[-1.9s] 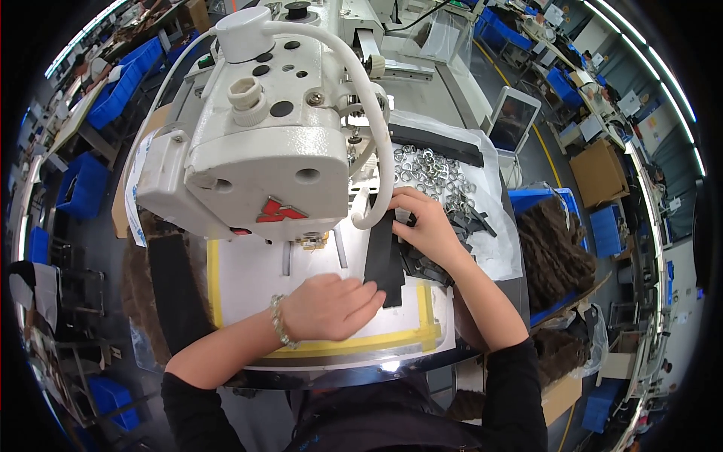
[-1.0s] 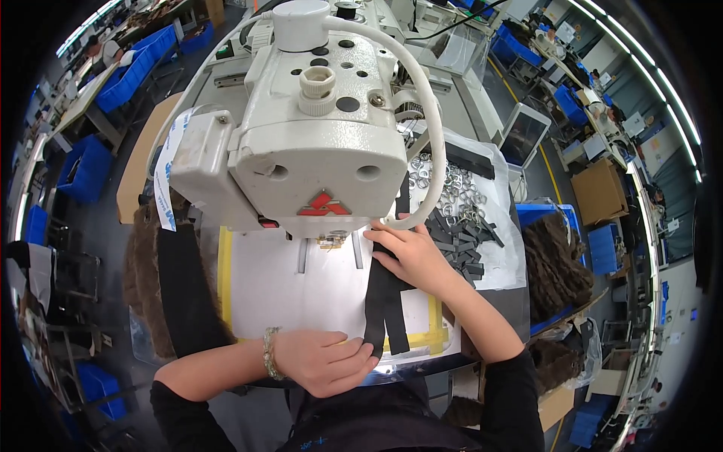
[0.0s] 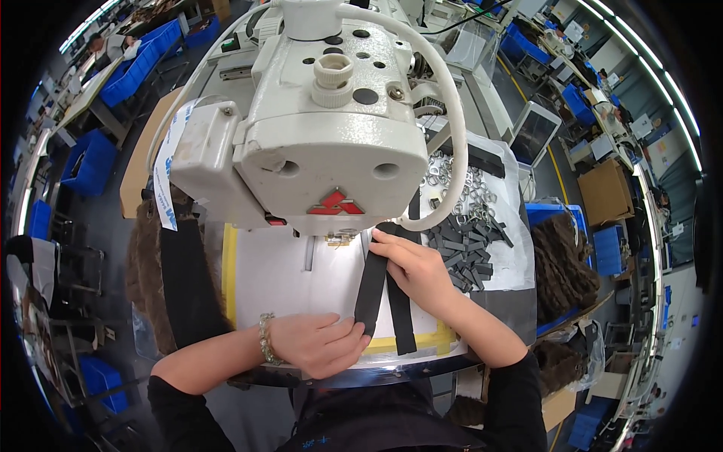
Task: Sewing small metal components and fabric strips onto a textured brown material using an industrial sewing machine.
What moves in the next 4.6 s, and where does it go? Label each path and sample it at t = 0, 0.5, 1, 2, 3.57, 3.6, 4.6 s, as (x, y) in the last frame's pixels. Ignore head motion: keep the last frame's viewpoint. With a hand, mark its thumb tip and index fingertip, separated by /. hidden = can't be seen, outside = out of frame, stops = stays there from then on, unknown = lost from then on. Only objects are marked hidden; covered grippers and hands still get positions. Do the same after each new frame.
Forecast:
long black fabric strip: (372, 282) (365, 268) (363, 272) hidden hidden hidden hidden
right hand: (392, 258)/(374, 246) (389, 242)/(371, 224) (381, 243)/(368, 231) (404, 251)/(397, 242) (404, 252)/(398, 244) (403, 252)/(397, 244) (526, 267)/(539, 259)

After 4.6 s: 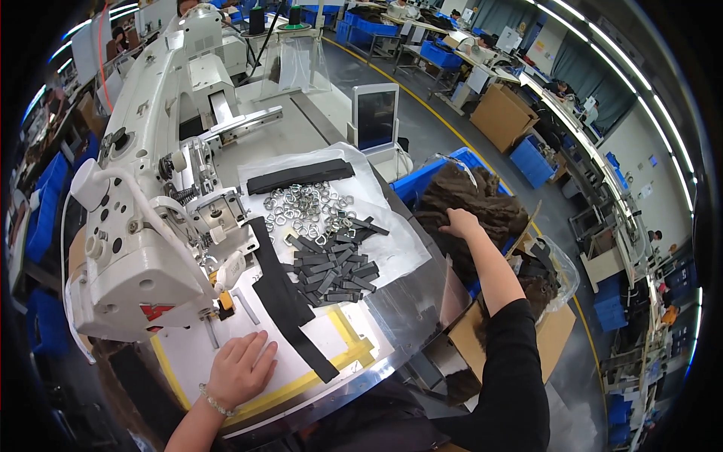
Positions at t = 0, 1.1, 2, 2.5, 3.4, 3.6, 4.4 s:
brown fur panel: (461, 215) (430, 285) (236, 408) (234, 416) (236, 414) (233, 409) (262, 399)
left hand: (270, 361)/(270, 347) (314, 391)/(302, 345) (201, 397)/(206, 365) outside/(192, 391) (180, 410)/(195, 378) (175, 407)/(196, 378) (114, 364)/(108, 363)
right hand: (439, 232)/(449, 218) (462, 293)/(441, 272) (243, 418)/(233, 389) (246, 415)/(240, 400) (244, 395)/(244, 388) (249, 394)/(248, 386) (284, 393)/(285, 380)

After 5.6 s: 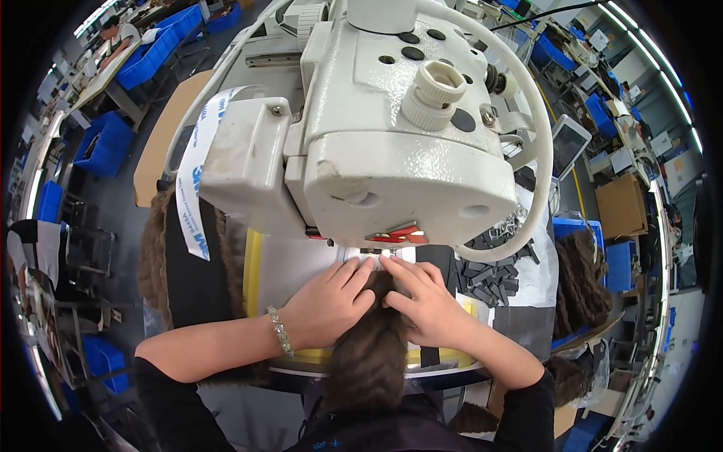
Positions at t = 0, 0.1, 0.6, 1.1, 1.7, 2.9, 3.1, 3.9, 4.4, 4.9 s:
brown fur panel: (371, 345) (371, 344) (368, 342) (368, 332) (369, 336) (367, 334) stops
left hand: (355, 307)/(355, 294) (357, 312)/(356, 300) (355, 315)/(360, 299) (357, 288)/(362, 273) (353, 273)/(354, 269) (340, 277)/(349, 267) (342, 278)/(339, 275) (345, 279)/(346, 275) (344, 277)/(343, 274) (346, 273)/(342, 275)
right hand: (403, 320)/(395, 301) (397, 320)/(393, 306) (395, 318)/(398, 317) (397, 293)/(400, 289) (401, 283)/(405, 286) (394, 283)/(399, 286) (393, 285)/(399, 286) (403, 277)/(387, 260) (403, 275)/(386, 254) (411, 276)/(393, 259)

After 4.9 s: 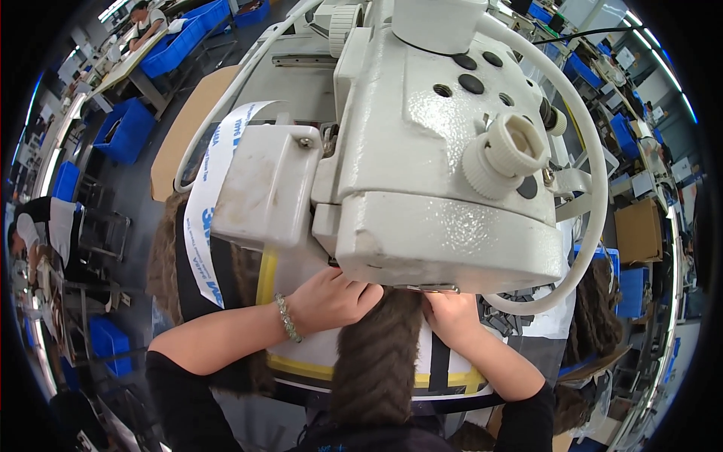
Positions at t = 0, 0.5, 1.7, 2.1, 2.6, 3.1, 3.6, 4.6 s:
small dark fabric tab: hidden hidden hidden hidden hidden hidden (499, 305) (435, 360)
left hand: (364, 291)/(360, 293) (362, 287)/(359, 289) (378, 300)/(400, 287) (371, 330)/(391, 308) (412, 397)/(430, 376) (427, 380)/(440, 367) (421, 378)/(442, 365) (427, 372)/(428, 364)
right hand: (429, 297)/(412, 279) (428, 291)/(419, 276) (397, 343)/(387, 318) (400, 355)/(387, 331) (450, 363)/(457, 356) (487, 338)/(492, 325) (504, 308)/(508, 302) (515, 267)/(517, 258)

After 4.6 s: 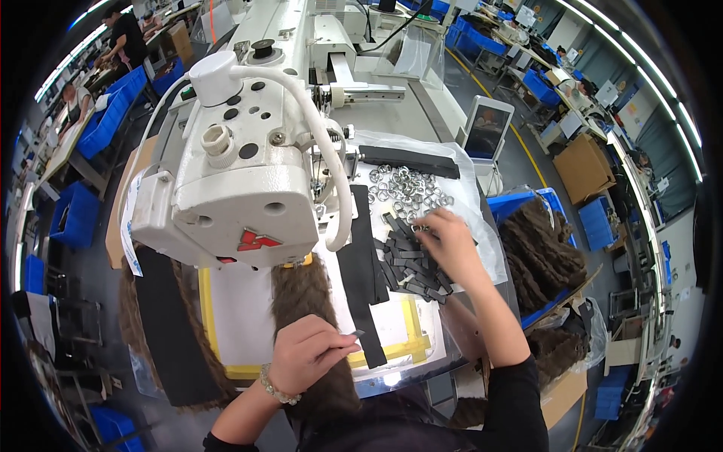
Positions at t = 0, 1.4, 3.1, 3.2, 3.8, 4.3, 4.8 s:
small dark fabric tab: (356, 334) (341, 325) (321, 281) (322, 277) stops
small metal D-ring: (419, 228) (340, 314) (313, 277) stops
left hand: (355, 348)/(348, 339) (336, 353)/(339, 343) (294, 352)/(289, 316) (291, 349)/(286, 309) (297, 313)/(285, 265) (304, 307)/(297, 265) (298, 303)/(299, 261)
right hand: (420, 235)/(419, 226) (346, 324)/(335, 311) (323, 291)/(316, 280) (322, 283)/(317, 274) (315, 279)/(314, 272) (319, 282)/(316, 272) (317, 276)/(311, 267)

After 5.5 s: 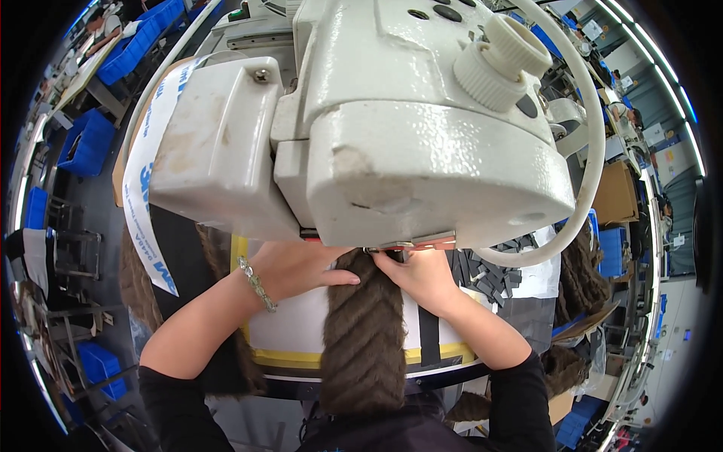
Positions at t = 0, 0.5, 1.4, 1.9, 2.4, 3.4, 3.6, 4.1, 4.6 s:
left hand: (354, 285)/(363, 233) (347, 279)/(330, 245) (349, 276)/(354, 236) (344, 269)/(355, 233) (348, 274)/(361, 238) (365, 307)/(359, 242) (365, 306)/(358, 245) (363, 307)/(358, 247) (359, 304)/(355, 241)
right hand: (377, 255)/(375, 237) (377, 256)/(372, 245) (379, 252)/(379, 241) (380, 249)/(376, 235) (377, 248)/(378, 230) (386, 249)/(380, 232) (391, 252)/(384, 238) (390, 247)/(391, 242) (391, 241)/(382, 234)

